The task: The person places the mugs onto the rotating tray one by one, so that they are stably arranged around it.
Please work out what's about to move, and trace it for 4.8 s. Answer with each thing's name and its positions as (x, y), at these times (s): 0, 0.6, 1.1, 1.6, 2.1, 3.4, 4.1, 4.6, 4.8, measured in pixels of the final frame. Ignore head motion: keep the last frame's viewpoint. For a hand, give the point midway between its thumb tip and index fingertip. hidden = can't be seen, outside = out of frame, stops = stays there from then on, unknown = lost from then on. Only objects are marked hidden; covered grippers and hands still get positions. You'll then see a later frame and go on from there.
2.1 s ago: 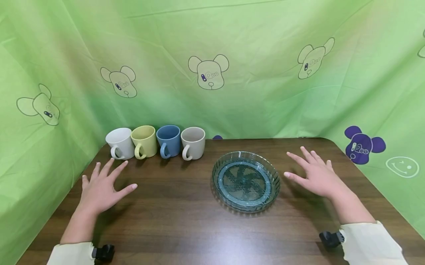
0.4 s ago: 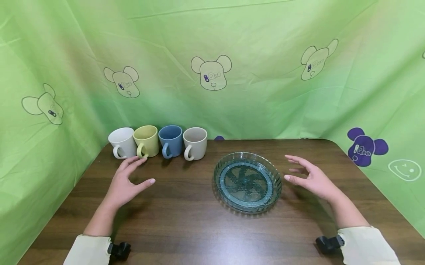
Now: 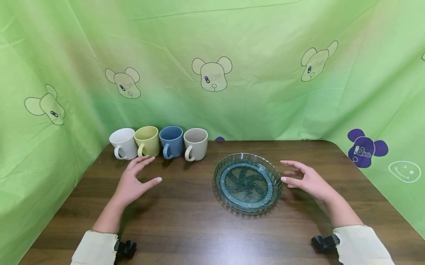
left hand: (168, 169) (177, 165) (186, 162) (192, 160) (194, 155) (202, 153) (201, 152) stops

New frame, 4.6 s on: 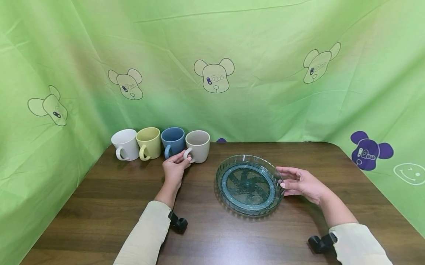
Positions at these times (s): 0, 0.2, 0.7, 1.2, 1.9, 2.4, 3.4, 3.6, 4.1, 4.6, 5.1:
beige mug: (198, 146) (197, 147) (199, 148) (200, 148) (203, 146) (206, 145) (220, 146) (224, 147) (233, 145) (239, 148) (244, 151)
left hand: (199, 154) (199, 154) (199, 155) (198, 155) (201, 154) (204, 152) (214, 151) (217, 150) (225, 147) (231, 149) (236, 150)

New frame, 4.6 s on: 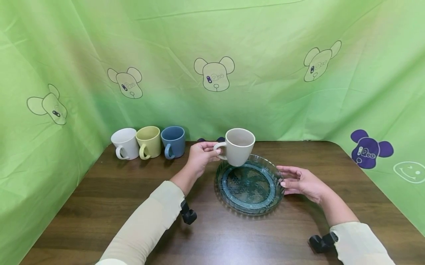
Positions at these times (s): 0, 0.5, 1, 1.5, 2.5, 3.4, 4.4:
beige mug: (239, 146) (245, 149) (247, 153) stops
left hand: (231, 148) (236, 149) (238, 151) (237, 151) (233, 152) (230, 157) (226, 160)

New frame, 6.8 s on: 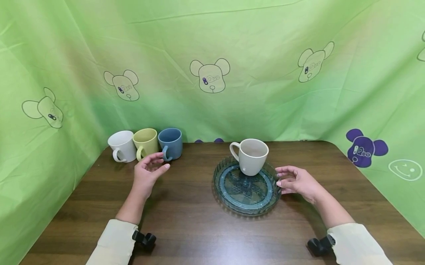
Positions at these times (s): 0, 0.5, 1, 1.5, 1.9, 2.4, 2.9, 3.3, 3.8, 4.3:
left hand: (177, 160) (169, 156) (169, 155) (174, 154) stops

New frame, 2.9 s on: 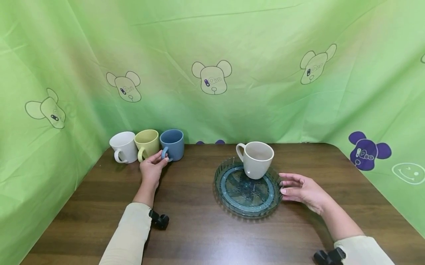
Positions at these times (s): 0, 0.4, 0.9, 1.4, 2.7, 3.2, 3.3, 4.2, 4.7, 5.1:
blue mug: (172, 145) (171, 146) (174, 147) (177, 147) (189, 149) (193, 149) (194, 149) (200, 148) (205, 149) (211, 150)
left hand: (177, 154) (174, 154) (175, 156) (177, 156) (185, 157) (188, 157) (189, 156) (194, 156) (199, 157) (204, 158)

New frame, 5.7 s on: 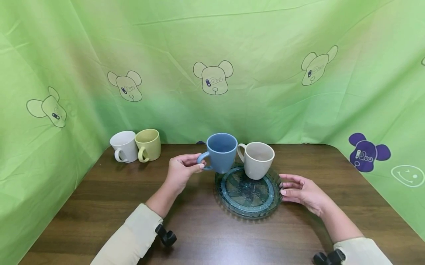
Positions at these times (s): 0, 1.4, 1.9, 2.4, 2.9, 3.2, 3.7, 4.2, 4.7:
blue mug: (222, 153) (232, 163) (233, 163) stops
left hand: (214, 159) (227, 170) (228, 170) (226, 171) (222, 172) (218, 172) (205, 169) (194, 169) (184, 168)
right hand: (292, 185) (292, 185) (291, 186) (290, 184) (290, 178) (290, 175) (288, 174) (288, 176) (289, 179)

